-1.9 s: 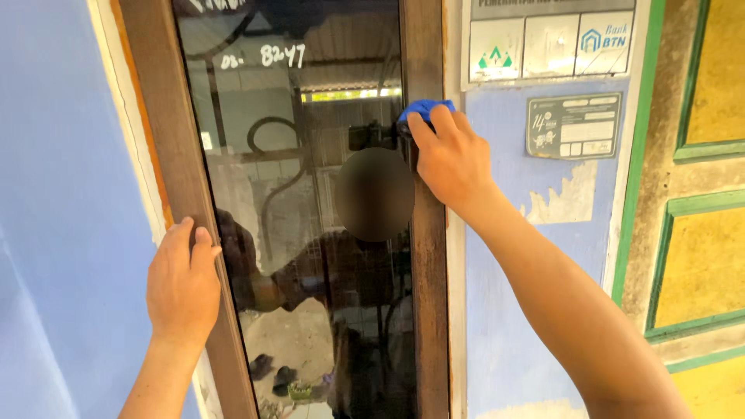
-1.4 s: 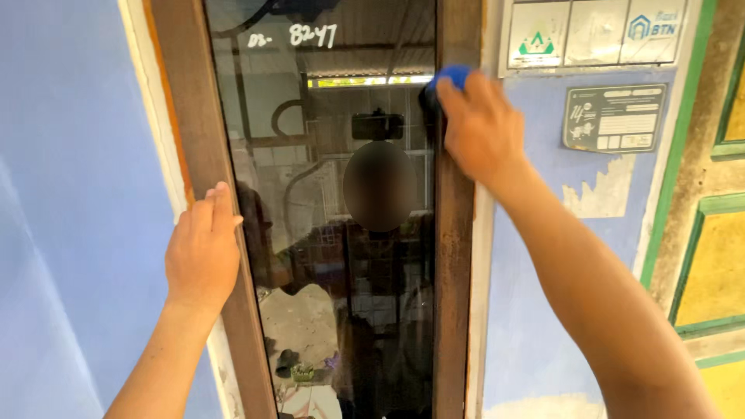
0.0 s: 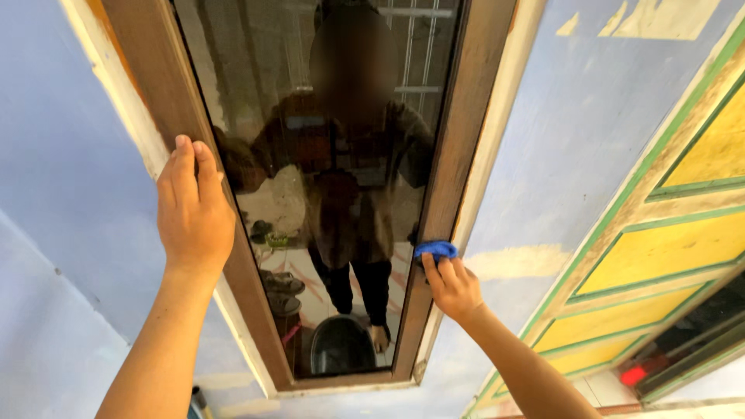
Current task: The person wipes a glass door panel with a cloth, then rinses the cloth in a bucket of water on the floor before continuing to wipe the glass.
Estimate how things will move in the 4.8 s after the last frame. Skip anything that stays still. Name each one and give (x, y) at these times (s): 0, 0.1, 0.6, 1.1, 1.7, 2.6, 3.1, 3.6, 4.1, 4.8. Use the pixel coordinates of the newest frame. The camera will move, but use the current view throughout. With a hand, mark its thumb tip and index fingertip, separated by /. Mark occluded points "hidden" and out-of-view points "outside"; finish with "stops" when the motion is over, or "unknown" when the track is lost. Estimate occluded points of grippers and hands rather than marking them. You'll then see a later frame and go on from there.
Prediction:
blue and grey cloth: (435, 251) (433, 267) (431, 301) (431, 398) outside outside stops
left hand: (217, 174)/(201, 144) (222, 180)/(207, 150) (268, 237)/(250, 209) (419, 400)/(420, 396) outside outside outside outside stops
right hand: (435, 270)/(427, 250) (433, 286)/(425, 267) (439, 314)/(431, 299) (437, 388)/(435, 379) outside (388, 414)/(379, 395) outside outside/(379, 417) stops

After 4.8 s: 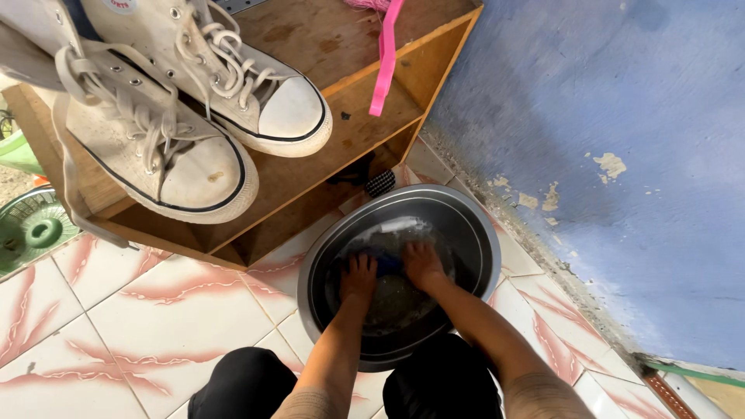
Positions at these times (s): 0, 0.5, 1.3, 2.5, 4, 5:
blue and grey cloth: (388, 263) (418, 245) (412, 243) (411, 231) (404, 250) (386, 264)
left hand: (372, 276)/(372, 257) (404, 253)/(402, 248) (389, 254)/(414, 216) (402, 252)/(399, 214) (392, 254)/(387, 239) (380, 287)/(368, 258)
right hand: (405, 266)/(402, 253) (444, 254)/(433, 235) (404, 259)/(400, 253) (400, 249)/(400, 237) (421, 236)/(416, 237) (403, 269)/(399, 254)

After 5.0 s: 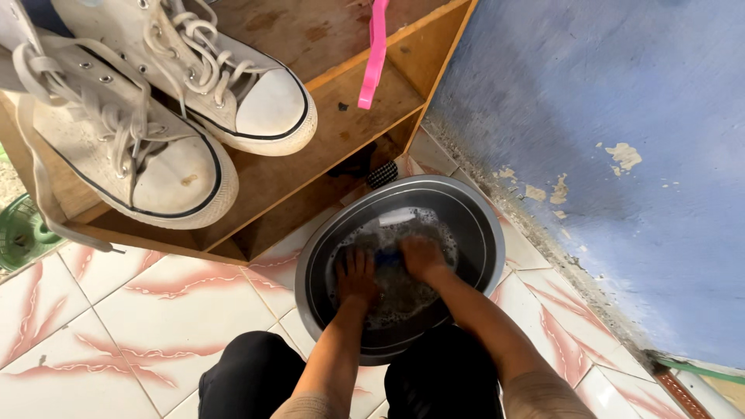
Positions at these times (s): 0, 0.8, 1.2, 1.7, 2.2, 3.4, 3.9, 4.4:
blue and grey cloth: (388, 257) (391, 258) (405, 246) (417, 245) (414, 242) (392, 244) (401, 236) (390, 254)
left hand: (381, 280)/(369, 252) (383, 283)/(379, 251) (405, 261)/(400, 250) (415, 248)/(414, 230) (404, 269)/(412, 235) (392, 266)/(390, 257) (400, 248)/(389, 231) (358, 265)/(350, 243)
right hand: (405, 263)/(401, 247) (411, 262)/(406, 253) (432, 245)/(423, 241) (403, 266)/(399, 228) (422, 239)/(405, 238) (398, 253)/(400, 241) (414, 237)/(409, 229) (423, 268)/(426, 246)

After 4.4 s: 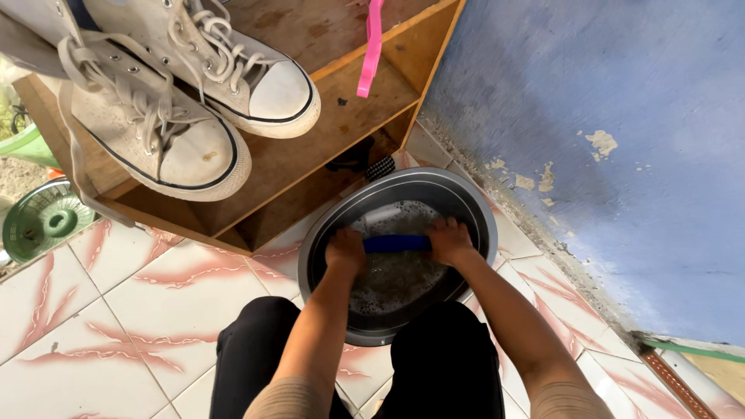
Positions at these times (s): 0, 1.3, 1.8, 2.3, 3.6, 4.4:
blue and grey cloth: (396, 243) (400, 246) (428, 219) (408, 221) (400, 237) hidden
left hand: (364, 254)/(356, 234) (394, 272)/(384, 231) (418, 223)/(412, 215) (404, 213)/(397, 220) (393, 248)/(388, 238) (403, 255)/(401, 242)
right hand: (428, 257)/(431, 236) (420, 254)/(412, 242) (442, 239)/(433, 210) (406, 244)/(407, 238) (408, 239)/(407, 227) (410, 249)/(412, 238)

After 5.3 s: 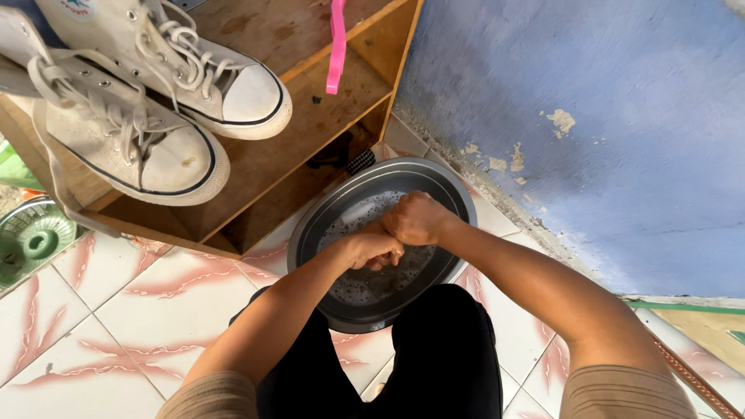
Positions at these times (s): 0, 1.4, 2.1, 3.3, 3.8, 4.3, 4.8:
left hand: (400, 256)/(393, 254) (402, 195)/(379, 190) unknown
right hand: (397, 227)/(404, 220) (416, 227)/(413, 189) unknown

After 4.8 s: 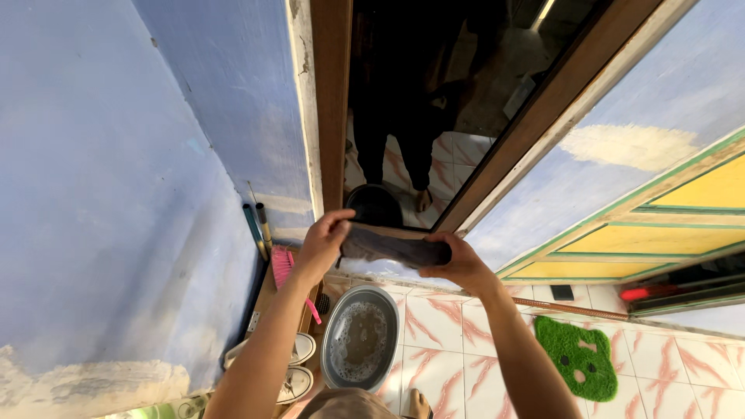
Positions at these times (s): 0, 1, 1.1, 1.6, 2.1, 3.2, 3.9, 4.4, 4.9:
blue and grey cloth: (393, 248) (467, 201) (494, 172) (432, 102) (399, 121) (383, 146) (411, 62) (415, 63) outside
left hand: (349, 229)/(348, 212) (374, 185)/(362, 169) (367, 171)/(354, 152) (355, 73)/(336, 29) (334, 57)/(334, 25) (329, 56)/(330, 27) outside outside outside
right hand: (424, 264)/(426, 239) (469, 197)/(477, 185) (486, 176)/(513, 157) (417, 155)/(406, 107) (393, 167)/(381, 126) (382, 182)/(359, 153) (376, 105)/(384, 49) (392, 113)/(380, 64) outside

